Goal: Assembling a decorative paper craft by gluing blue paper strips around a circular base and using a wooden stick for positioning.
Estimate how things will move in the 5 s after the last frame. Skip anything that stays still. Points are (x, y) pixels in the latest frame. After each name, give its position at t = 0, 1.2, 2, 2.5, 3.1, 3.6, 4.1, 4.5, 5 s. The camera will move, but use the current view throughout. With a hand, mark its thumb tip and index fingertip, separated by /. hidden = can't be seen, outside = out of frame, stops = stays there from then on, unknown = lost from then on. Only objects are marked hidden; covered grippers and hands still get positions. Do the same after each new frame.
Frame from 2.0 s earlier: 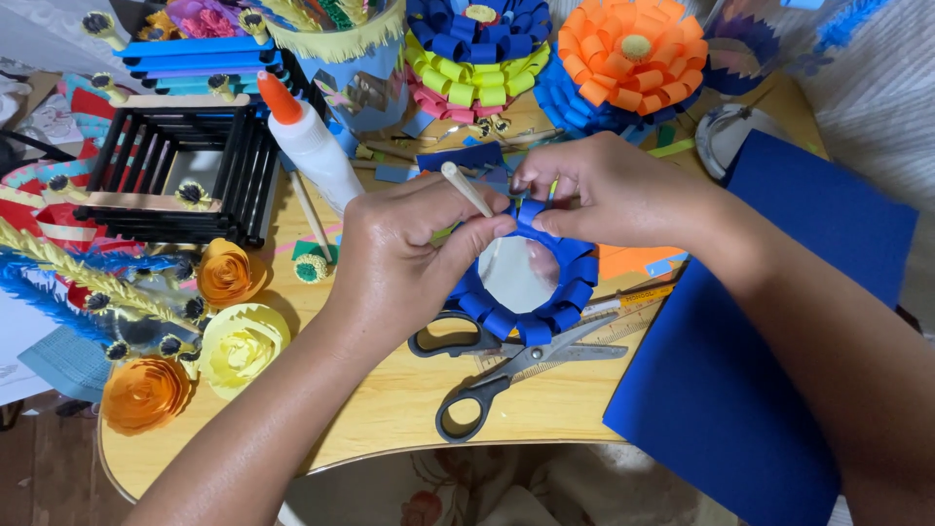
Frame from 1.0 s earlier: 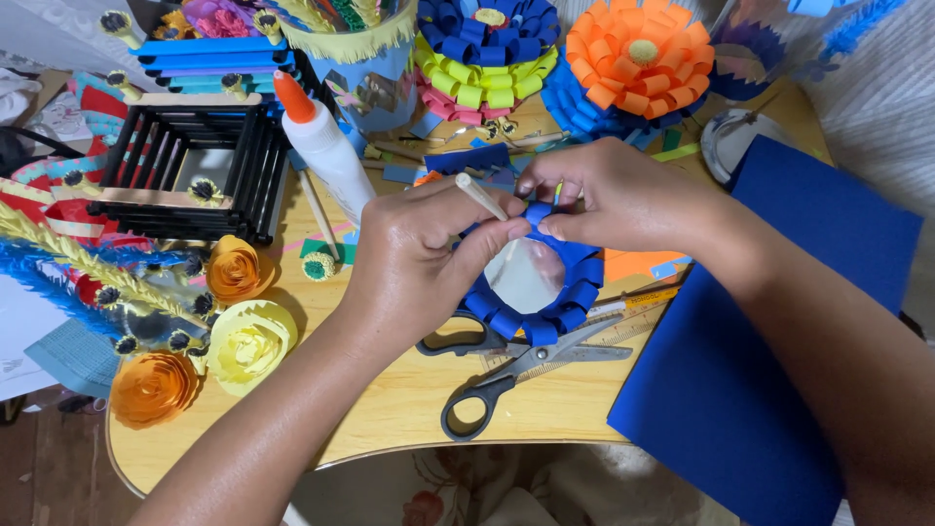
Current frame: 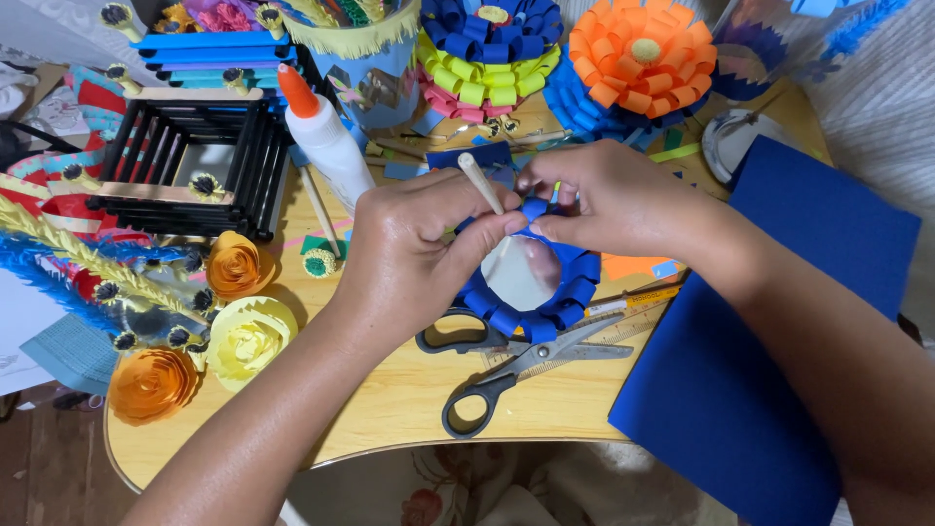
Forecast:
wooden stick tool: (485, 188) (464, 173) (467, 166) (482, 180) (445, 159) (474, 190) (485, 206) (482, 202) (484, 105)
left hand: (519, 220)/(514, 209) (506, 205)/(502, 196) (503, 203)/(492, 206) (507, 209)/(499, 216) (487, 194)/(483, 195) (517, 213)/(517, 204) (520, 225)/(529, 220) (519, 219)/(523, 228) (447, 210)/(468, 126)
right hand: (536, 228)/(526, 201) (547, 221)/(528, 205) (549, 207)/(511, 221) (548, 202)/(504, 229) (562, 201)/(523, 223) (564, 198)/(549, 192) (556, 204)/(547, 193) (560, 199)/(548, 188) (555, 191)/(525, 169)

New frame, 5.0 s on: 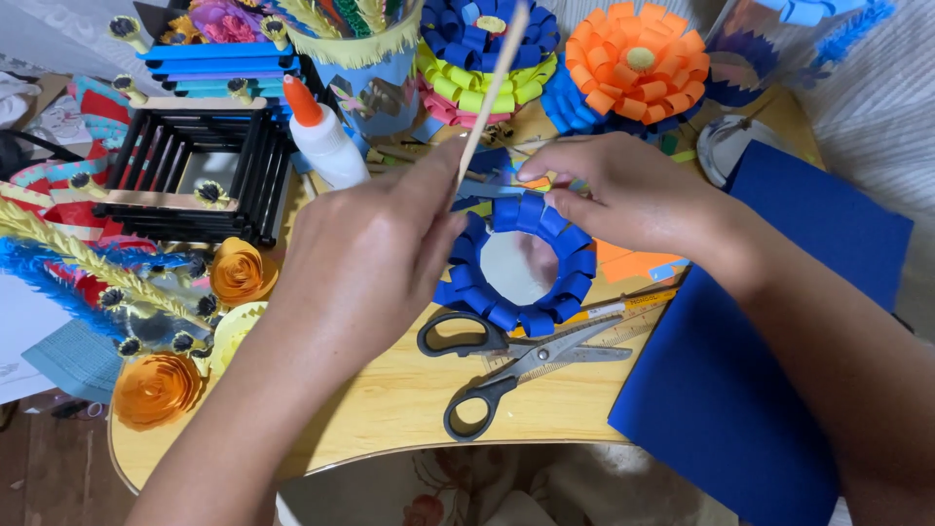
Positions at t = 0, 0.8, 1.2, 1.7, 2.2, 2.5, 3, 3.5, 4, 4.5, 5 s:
blue paper-loop flower with round mirror base: (519, 266) (522, 278) (523, 271) (540, 260) (550, 256) (556, 259) (555, 262) (562, 235) (562, 235) (559, 233) (546, 253)
wooden stick tool: (484, 114) (438, 219) hidden hidden hidden hidden hidden hidden hidden hidden hidden
left hand: (448, 217)/(468, 135) (375, 276)/(402, 274) (433, 261)/(439, 261) (464, 268)/(445, 268) (476, 285)/(463, 274) (462, 272)/(464, 276) (472, 283)/(474, 237) (465, 274)/(474, 276) (463, 280)/(463, 282) (466, 252)/(473, 272) (483, 218)/(490, 196)
right hand: (553, 197)/(524, 176) (539, 228)/(506, 196) (548, 222)/(512, 187) (559, 184)/(532, 152) (551, 208)/(522, 182) (551, 184)/(528, 172) (566, 223)/(548, 204) (592, 174)/(573, 139) (585, 174)/(557, 164) (586, 190)/(573, 145) (553, 232)/(518, 154)

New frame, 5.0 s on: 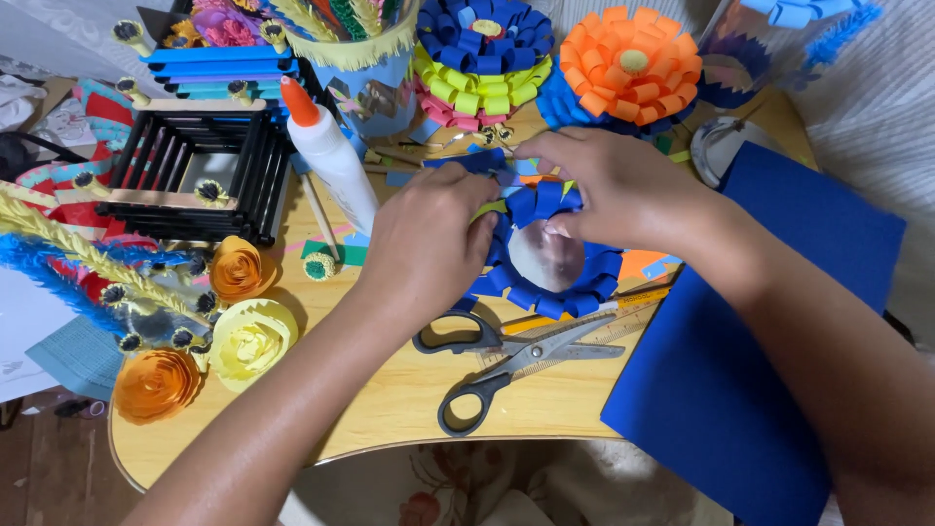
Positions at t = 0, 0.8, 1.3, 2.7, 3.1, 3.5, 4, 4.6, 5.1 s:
blue paper-loop flower with round mirror base: (548, 253) (553, 253) (553, 254) (558, 257) (564, 256) (572, 255) (569, 253) stops
wooden stick tool: hidden hidden hidden (419, 231) (470, 128) (487, 186) (488, 193) (481, 191) (488, 200)
left hand: (485, 219)/(493, 198) (495, 209)/(501, 216) (493, 210)/(499, 216) (385, 292)/(376, 280) (506, 200)/(511, 201) (524, 207)/(523, 216) (512, 225)/(512, 229) stops
right hand: (555, 233)/(521, 156) (552, 230)/(566, 213) (557, 229)/(569, 202) (564, 220)/(537, 183) (572, 213)/(565, 199) (563, 209)/(521, 191) (550, 201)/(519, 194) (548, 221)/(514, 207) (550, 220)/(517, 204)

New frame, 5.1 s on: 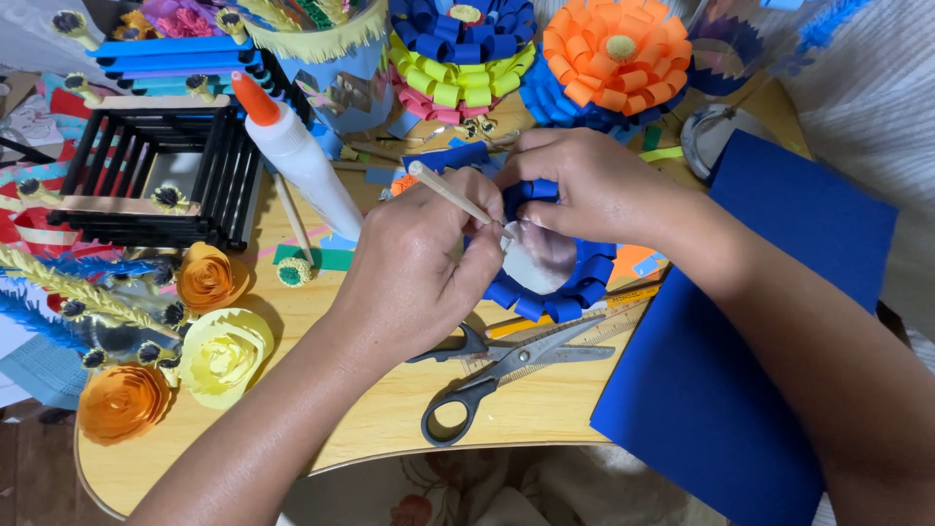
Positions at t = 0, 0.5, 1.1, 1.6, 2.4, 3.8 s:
wooden stick tool: (457, 199) (449, 198) (430, 186) (439, 191) (412, 180) (466, 173)
left hand: (484, 228)/(491, 231) (486, 210)/(486, 218) (478, 211)/(478, 221) (471, 238)/(477, 235) (458, 208)/(461, 220) (485, 210)/(492, 198)
right hand: (530, 215)/(495, 199) (538, 184)/(517, 188) (548, 151)/(590, 183) (525, 157)/(560, 186) (532, 247)/(504, 174) (538, 251)/(495, 192)

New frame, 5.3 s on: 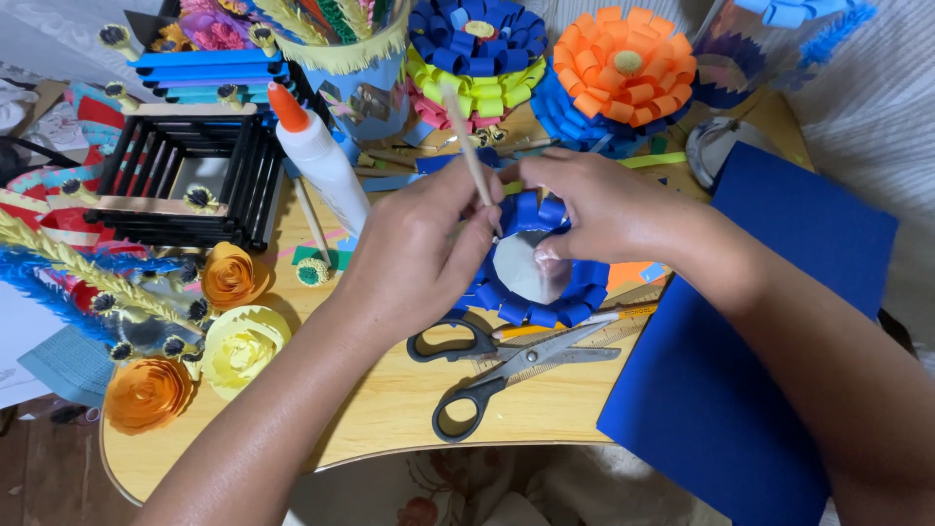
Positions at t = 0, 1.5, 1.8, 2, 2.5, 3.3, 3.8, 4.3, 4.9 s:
blue paper-loop flower with round mirror base: (533, 263) (516, 177) (521, 215) (523, 218) (522, 223) (521, 221) (520, 221) (523, 218) (538, 235)
wooden stick tool: (472, 158) (434, 75) (453, 87) (457, 90) (465, 96) (462, 93) (461, 92) (454, 90) (455, 118)
left hand: (490, 214)/(493, 203) (483, 195)/(418, 103) (481, 203)/(434, 119) (485, 205)/(439, 123) (483, 214)/(447, 134) (482, 210)/(442, 134) (479, 211)/(442, 135) (481, 210)/(443, 139) (495, 191)/(459, 126)
right hand: (540, 259)/(501, 196) (550, 159)/(539, 79) (587, 112)/(530, 97) (578, 127)/(527, 104) (554, 169)/(522, 123) (545, 162)/(523, 117) (540, 169)/(522, 119) (584, 105)/(534, 112) (563, 133)/(532, 131)

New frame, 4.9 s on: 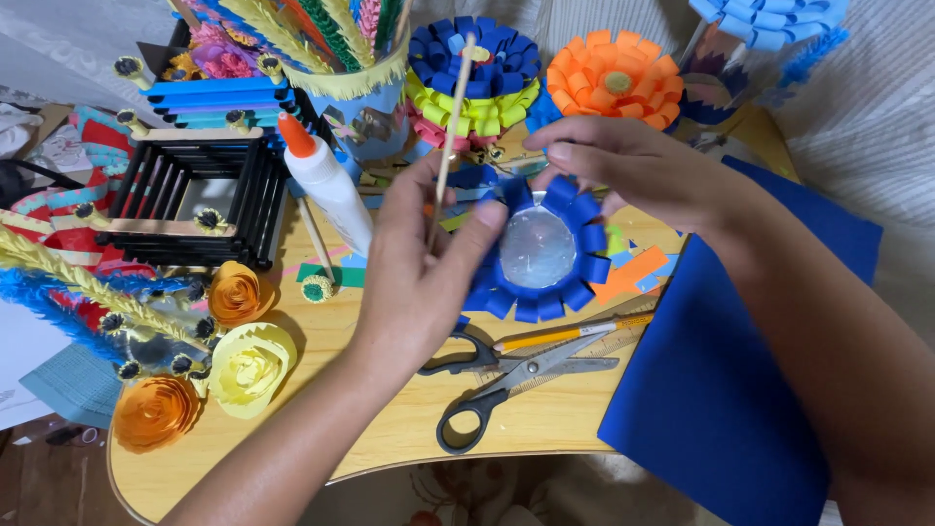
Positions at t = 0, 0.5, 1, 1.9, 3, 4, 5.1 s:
blue paper-loop flower with round mirror base: (533, 248) (513, 273) stops
wooden stick tool: (451, 139) (465, 168) (467, 167) (501, 190) (500, 201) (467, 182) (484, 177)
left hand: (491, 208)/(455, 146) (477, 203)/(484, 189) (503, 210)/(511, 207) (520, 226)/(531, 204) (522, 230)/(519, 231) (500, 215)/(508, 211) (510, 227)/(497, 246)
right hand: (554, 151)/(525, 148) (528, 181)/(497, 172) (554, 164)/(549, 186) (554, 199)/(530, 214) (554, 208)/(531, 207) (550, 207)/(530, 205) (568, 200)/(542, 194)

